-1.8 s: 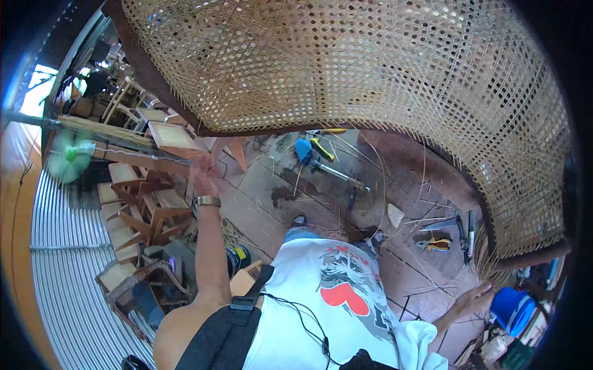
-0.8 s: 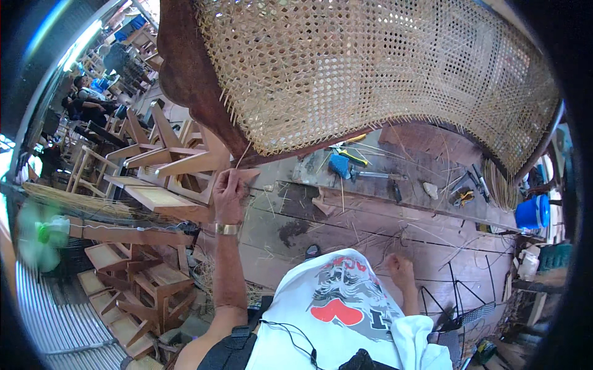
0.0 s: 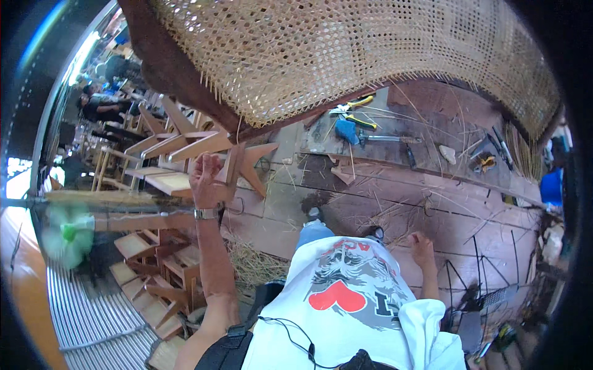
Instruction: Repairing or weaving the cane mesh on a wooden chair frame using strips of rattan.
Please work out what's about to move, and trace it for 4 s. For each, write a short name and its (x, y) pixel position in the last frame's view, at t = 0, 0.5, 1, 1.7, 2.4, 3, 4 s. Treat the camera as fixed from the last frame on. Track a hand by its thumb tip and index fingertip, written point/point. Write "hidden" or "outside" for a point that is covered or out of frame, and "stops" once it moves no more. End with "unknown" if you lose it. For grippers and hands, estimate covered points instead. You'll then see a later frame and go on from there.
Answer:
black and yellow screwdriver: hidden hidden hidden (367, 97) (367, 97) hidden (345, 189)
left hand: (205, 156)/(210, 153) (241, 135)/(244, 128) (243, 141)/(241, 138) (232, 154)/(230, 166) (318, 157)/(318, 154) (366, 100)/(360, 99) (351, 203)/(354, 194)
right hand: (411, 238)/(412, 238) (354, 238)/(356, 238) (319, 226)/(321, 227) (330, 223)/(332, 225) (331, 221)/(332, 222) (360, 233)/(362, 234) (356, 186)/(348, 195)

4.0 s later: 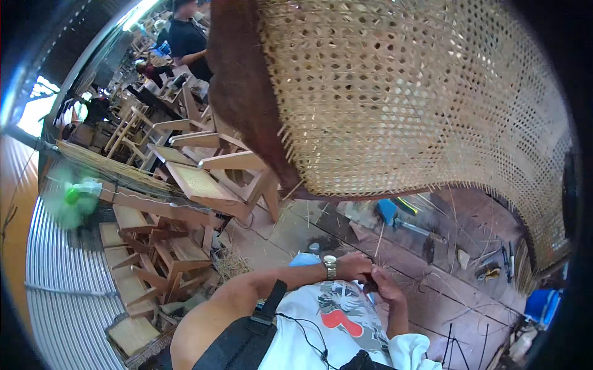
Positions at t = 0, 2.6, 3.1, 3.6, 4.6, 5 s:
black and yellow screwdriver: (369, 280) (347, 273) (341, 286) (338, 291) (312, 262) (308, 239)
left hand: (364, 278)/(369, 272) (118, 258)/(116, 252) (278, 220)/(284, 226) (262, 273)/(261, 268) (277, 152)/(290, 146) (297, 178)/(298, 166)
right hand: (375, 269)/(364, 272) (353, 273)/(356, 272) (349, 283)/(355, 284) (343, 288)/(349, 288) (318, 260)/(327, 250) (310, 241)/(317, 228)

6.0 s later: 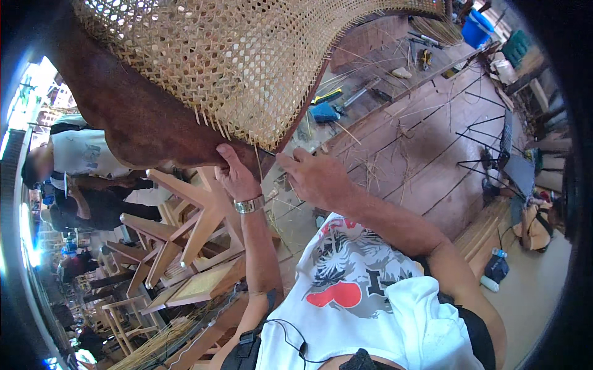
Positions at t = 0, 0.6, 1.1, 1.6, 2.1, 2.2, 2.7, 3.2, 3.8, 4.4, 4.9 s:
black and yellow screwdriver: (285, 159) (283, 158) (279, 159) (277, 158) (286, 158) (290, 165) (276, 153) (286, 174) (293, 174) stops
left hand: (219, 145)/(230, 147) (219, 151)/(223, 141) (218, 149)/(223, 142) (217, 148)/(222, 139) (215, 148)/(222, 146) (218, 150)/(219, 149) (213, 148)/(219, 145) (227, 154)/(235, 152) (225, 155)/(236, 156) (209, 161)/(214, 156) (211, 155)/(217, 148)
right hand: (294, 177)/(287, 159) (292, 176)/(282, 156) (289, 175)/(280, 160) (284, 171)/(276, 161) (284, 164)/(280, 155) (301, 170)/(299, 153) (283, 181)/(281, 161) (285, 186)/(281, 155) (295, 198)/(277, 156) (316, 221)/(297, 176) (321, 248)/(304, 224)

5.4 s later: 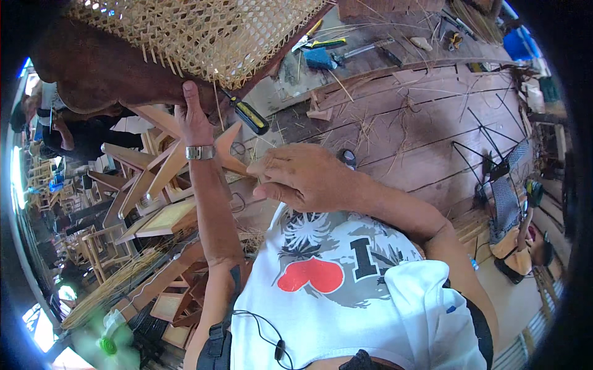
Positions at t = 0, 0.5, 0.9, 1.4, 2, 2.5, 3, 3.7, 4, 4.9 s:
black and yellow screwdriver: (247, 113) (247, 113) (234, 96) (253, 91) (238, 90) (355, 119) (349, 75) (339, 27) stops
loose rattan strand: (218, 102) (218, 102) (218, 102) (218, 102) (218, 102) (218, 102) (218, 102) (219, 105) (215, 123) (247, 95)
left hand: (187, 82)/(193, 81) (199, 83)/(198, 78) (200, 82)/(199, 78) (205, 79)/(205, 75) (204, 79)/(203, 75) (198, 83)/(196, 76) (195, 86)/(192, 84) (208, 87)/(203, 85) (193, 121)/(207, 124) (238, 124)/(240, 123)
right hand: (263, 197)/(258, 172) (265, 165)/(262, 149) (251, 127)/(250, 103) (245, 105)/(251, 102) (242, 108)/(251, 103) (347, 121)/(351, 112) (352, 43)/(356, 34) (232, 140)/(230, 143) (240, 144)/(235, 151) (348, 71)/(350, 64)

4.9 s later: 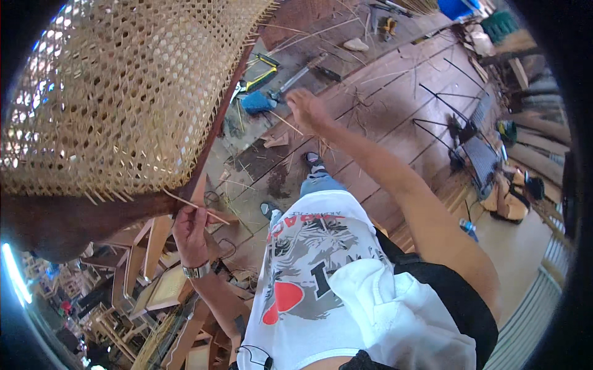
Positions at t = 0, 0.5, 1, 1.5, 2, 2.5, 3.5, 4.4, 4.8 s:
yellow-handled cutting pliers: (250, 84) (267, 62) (254, 76) (305, 61) (280, 213) (249, 247) (244, 248) (290, 194) (288, 98)
loose rattan strand: (195, 205) (164, 188) (164, 205) (169, 228) (178, 245) (184, 243) (184, 236) (173, 232) (166, 226)
left hand: (200, 210)/(201, 208) (204, 208)/(208, 206) (201, 209)/(204, 207) (199, 207)/(202, 207) (203, 211)/(204, 206) (202, 206)/(201, 200) (206, 200)/(203, 198) (209, 207)/(210, 206) (212, 224)/(212, 222)
right hand: (287, 107)/(287, 99) (255, 80)/(252, 79) (284, 81)/(274, 78) (304, 70)/(308, 66) (288, 225)/(285, 206) (248, 264)/(239, 235) (240, 262)/(235, 237) (279, 201)/(285, 192) (267, 122)/(271, 95)

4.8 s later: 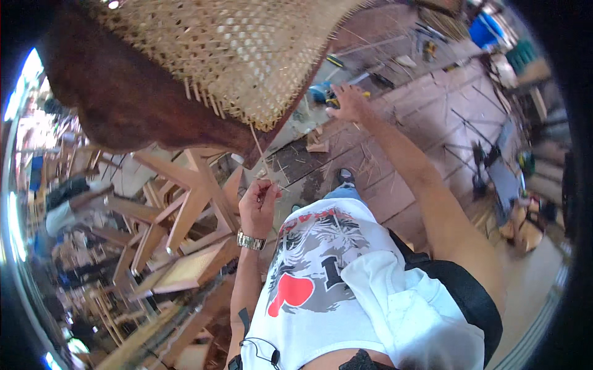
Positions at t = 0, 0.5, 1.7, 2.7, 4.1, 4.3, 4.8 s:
yellow-handled cutting pliers: (350, 93) (342, 74) stops
loose rattan strand: (258, 148) (262, 149) (252, 145) (265, 130) (266, 134) stops
left hand: (273, 187)/(271, 186) (275, 179)/(278, 170) (209, 143)/(215, 135) (227, 132)/(236, 127) (247, 123)/(252, 110) stops
right hand: (329, 111)/(335, 88) (283, 151)/(286, 164) (261, 134)/(263, 136) (269, 125)/(273, 124) (271, 127)/(274, 122) (266, 130)/(269, 125) (271, 134)/(273, 131)

